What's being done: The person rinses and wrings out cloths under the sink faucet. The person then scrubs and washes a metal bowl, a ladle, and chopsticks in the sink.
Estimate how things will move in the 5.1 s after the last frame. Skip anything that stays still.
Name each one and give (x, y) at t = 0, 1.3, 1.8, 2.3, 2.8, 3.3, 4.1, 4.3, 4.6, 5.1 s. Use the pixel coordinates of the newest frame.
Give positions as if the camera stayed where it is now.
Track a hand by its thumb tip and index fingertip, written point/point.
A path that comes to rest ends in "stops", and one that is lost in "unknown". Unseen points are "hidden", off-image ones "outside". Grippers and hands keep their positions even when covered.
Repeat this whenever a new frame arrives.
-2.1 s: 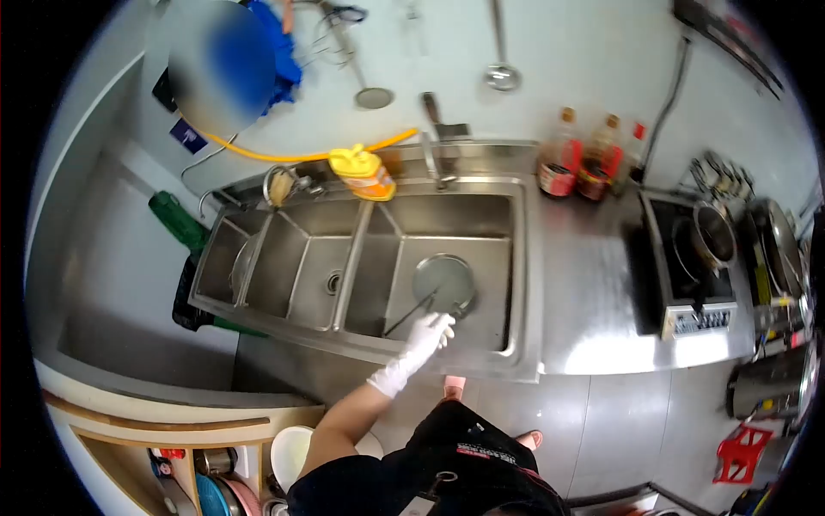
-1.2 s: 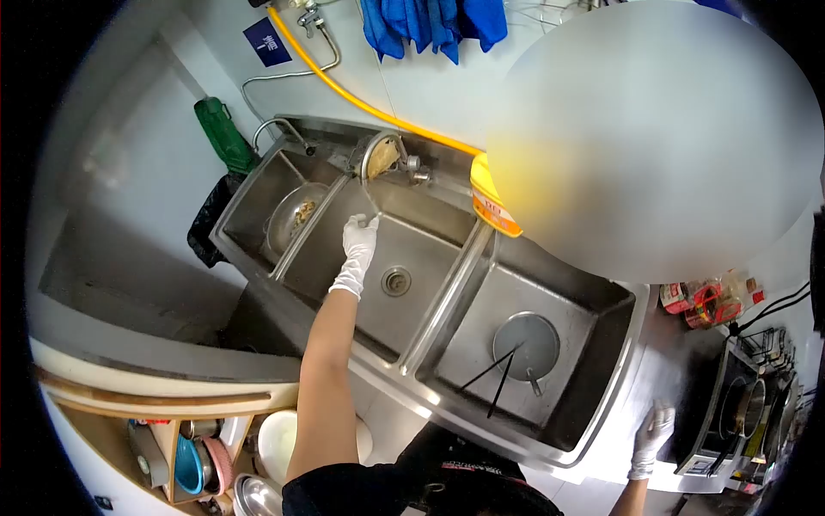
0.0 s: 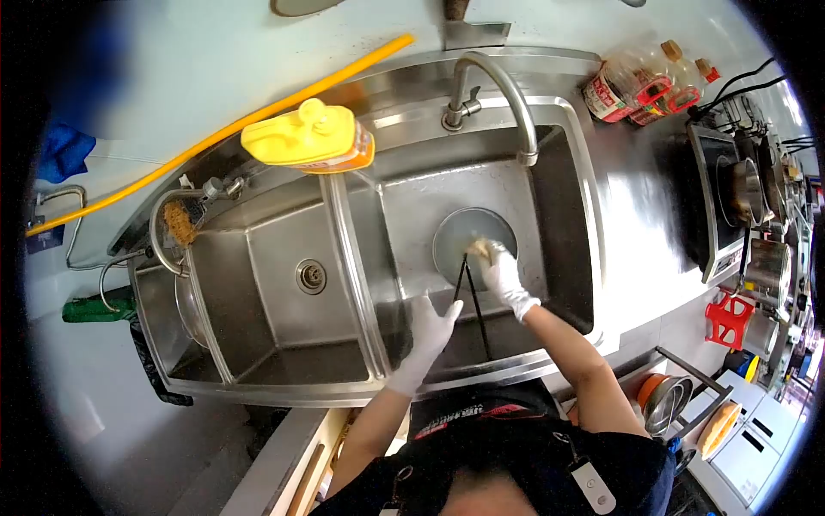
tan loofah sponge: (480, 248) (493, 269) hidden hidden hidden hidden hidden hidden (476, 261) (493, 247)
stainless steel bowl: (473, 248) (473, 248) (476, 247) (473, 216) (500, 277) (499, 272) (454, 241) (455, 243) (463, 245) (463, 245)
steel ladle: (500, 285) (500, 285) (477, 294) (486, 254) (471, 271) (439, 270) (456, 241) (461, 242) stops
pair of long black chopsticks: (470, 297) (452, 268) (466, 301) (475, 264) (466, 282) (437, 284) (442, 266) (447, 261) (448, 261) (453, 281)
left hand: (458, 304)/(428, 291) (453, 279)/(447, 280) (476, 292)/(480, 296) (488, 248)/(493, 254) (474, 270)/(480, 272) (449, 270)/(449, 274) (454, 278)/(456, 293) (455, 285)/(460, 298) (453, 291)/(454, 300) (460, 295)/(456, 301)
right hand: (478, 253)/(476, 245) (506, 283)/(499, 270) (482, 290)/(483, 286) (495, 254)/(496, 250) (492, 287)/(496, 276) (478, 282)/(486, 268) (463, 281)/(461, 272) (467, 276)/(464, 263) (485, 262)/(484, 253) (492, 240)/(486, 230)

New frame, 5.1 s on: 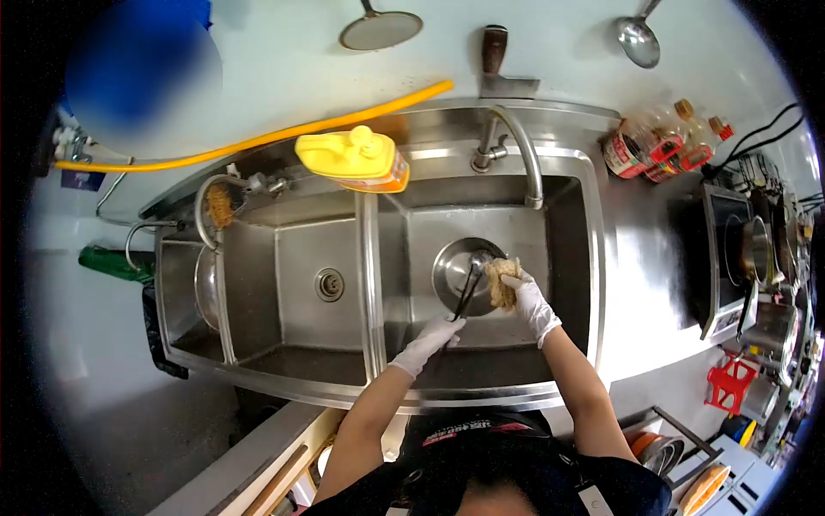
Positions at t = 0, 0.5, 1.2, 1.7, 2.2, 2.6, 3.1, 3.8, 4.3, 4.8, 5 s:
tan loofah sponge: (501, 283) (378, 202) (373, 196) (517, 267) (516, 296) (511, 291) (493, 323) (491, 335) (505, 321) (499, 282) (473, 329)
stainless steel bowl: (469, 276) (469, 276) (469, 276) (469, 276) (469, 276) (469, 276) (481, 294) (511, 307) (517, 319) (522, 320) (515, 321)
steel ladle: (476, 275) (459, 330) (459, 330) (459, 330) (494, 278) (476, 247) (466, 252) (537, 240) (548, 258) stops
pair of long black chopsticks: (460, 307) (447, 341) (447, 341) (447, 341) (473, 291) (458, 272) (457, 270) (511, 267) (518, 282) (523, 295) (521, 289)
left hand: (464, 321)/(460, 328) (369, 129)/(372, 117) (373, 132)/(373, 118) (458, 321)/(427, 298) (454, 299)/(454, 300) (439, 297)/(425, 290) (448, 293)/(433, 295) (479, 300)/(474, 283) (478, 314)/(477, 306) (482, 320)/(479, 322) (479, 314)/(477, 318)
right hand: (501, 275)/(497, 266) (395, 183)/(377, 178) (390, 178)/(371, 175) (529, 256)/(514, 253) (529, 287)/(517, 284) (516, 289)/(510, 283) (497, 329)/(497, 329) (494, 357)/(486, 337) (506, 332)/(503, 326) (490, 294)/(499, 285) (474, 337)/(474, 328)

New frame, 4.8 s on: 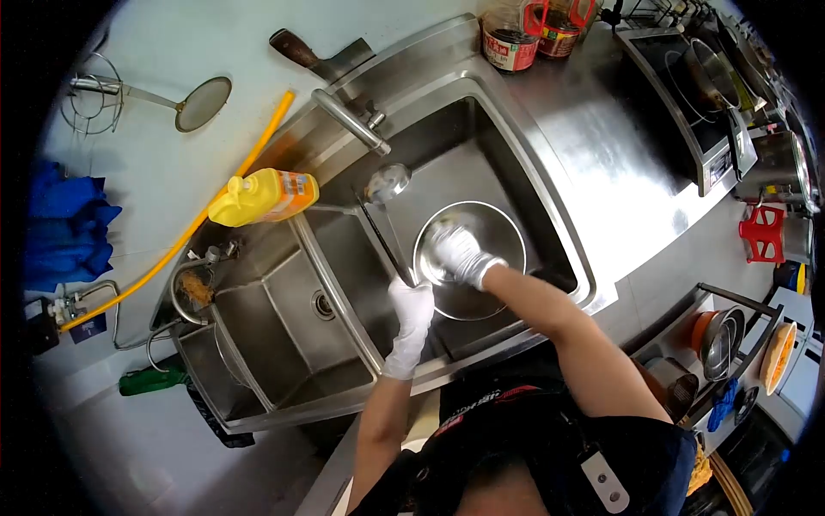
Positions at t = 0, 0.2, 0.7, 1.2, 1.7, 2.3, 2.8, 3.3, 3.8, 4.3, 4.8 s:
tan loofah sponge: (440, 233) (443, 288) (442, 287) (447, 291) (452, 295) (448, 291) (445, 287) (481, 227) (475, 261) (435, 209) (450, 210)
stainless steel bowl: (469, 261) (464, 265) (460, 249) (459, 250) (457, 249) (462, 253) (453, 245) (446, 249) (452, 256) (462, 244) (458, 254)
steel ladle: (388, 199) (398, 194) (408, 206) (414, 189) (390, 195) (411, 207) (370, 212) (358, 208) (362, 223) (350, 221) (362, 218)
pair of long black chopsticks: (385, 245) (386, 240) (384, 243) (394, 228) (380, 239) (393, 242) (376, 255) (365, 255) (368, 267) stops
left hand: (425, 279)/(417, 283) (420, 274)/(417, 278) (414, 270)/(411, 274) (414, 263)/(412, 268) (417, 271)/(410, 262) (417, 270)/(415, 277) (414, 273)/(410, 281) (399, 267)/(396, 275) (404, 275)/(401, 289) (419, 277)/(413, 272) (416, 287)/(410, 291)
right hand: (435, 249)/(442, 236) (446, 295)/(445, 286) (435, 288)/(427, 277) (424, 316)/(413, 277) (465, 305)/(458, 299) (430, 321)/(419, 283) (452, 297)/(441, 285) (495, 254)/(480, 239) (486, 288)/(480, 283) (421, 210)/(426, 204) (447, 235)/(446, 225)

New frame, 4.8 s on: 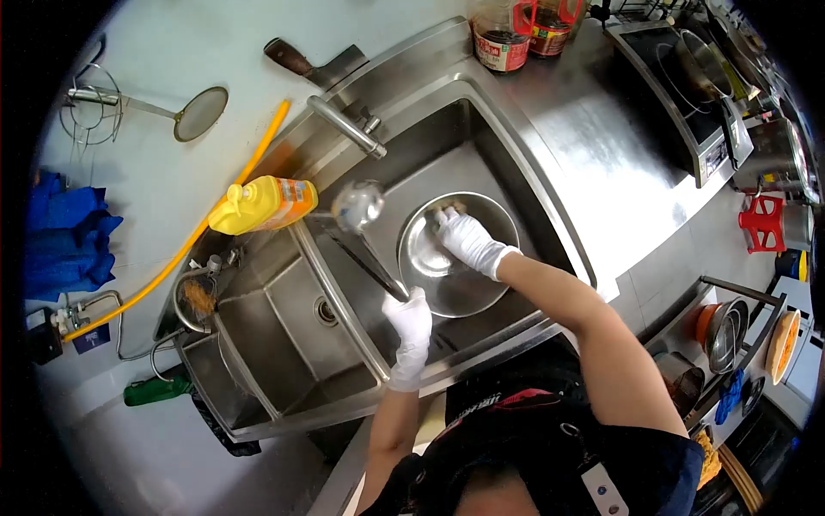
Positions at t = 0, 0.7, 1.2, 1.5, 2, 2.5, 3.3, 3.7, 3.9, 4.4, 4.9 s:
tan loofah sponge: (449, 212) (421, 230) (449, 259) (444, 295) (466, 292) (456, 232) (443, 203) (445, 218) (431, 288) (421, 217) (481, 222)
stainless steel bowl: (458, 254) (456, 251) (435, 258) (445, 260) (437, 266) (453, 261) (467, 245) (464, 251) (456, 257) (452, 261) (438, 255)
steel ladle: (360, 219) (356, 217) (362, 213) (371, 215) (360, 222) (385, 211) (361, 212) (361, 211) (367, 206) (355, 200) (361, 214)
pair of long black chopsticks: (367, 267) (365, 260) (363, 261) (363, 256) (354, 261) (369, 254) (371, 251) (371, 252) (371, 247) (361, 247) (364, 261)
left hand: (417, 288)/(411, 292) (417, 284)/(410, 289) (395, 283)/(391, 290) (402, 285)/(398, 292) (396, 289)/(393, 295) (408, 286)/(403, 292) (426, 280)/(416, 286) (420, 284)/(411, 288) (413, 281)/(405, 286) (403, 279)/(396, 286) (403, 286)/(399, 280)
right hand: (446, 236)/(445, 226) (424, 249)/(417, 235) (459, 287)/(447, 275) (460, 292)/(447, 280) (468, 301)/(459, 292) (465, 254)/(461, 243) (431, 211)/(437, 204) (451, 243)/(445, 233) (434, 290)/(425, 286) (435, 225)/(432, 214) (476, 236)/(484, 224)

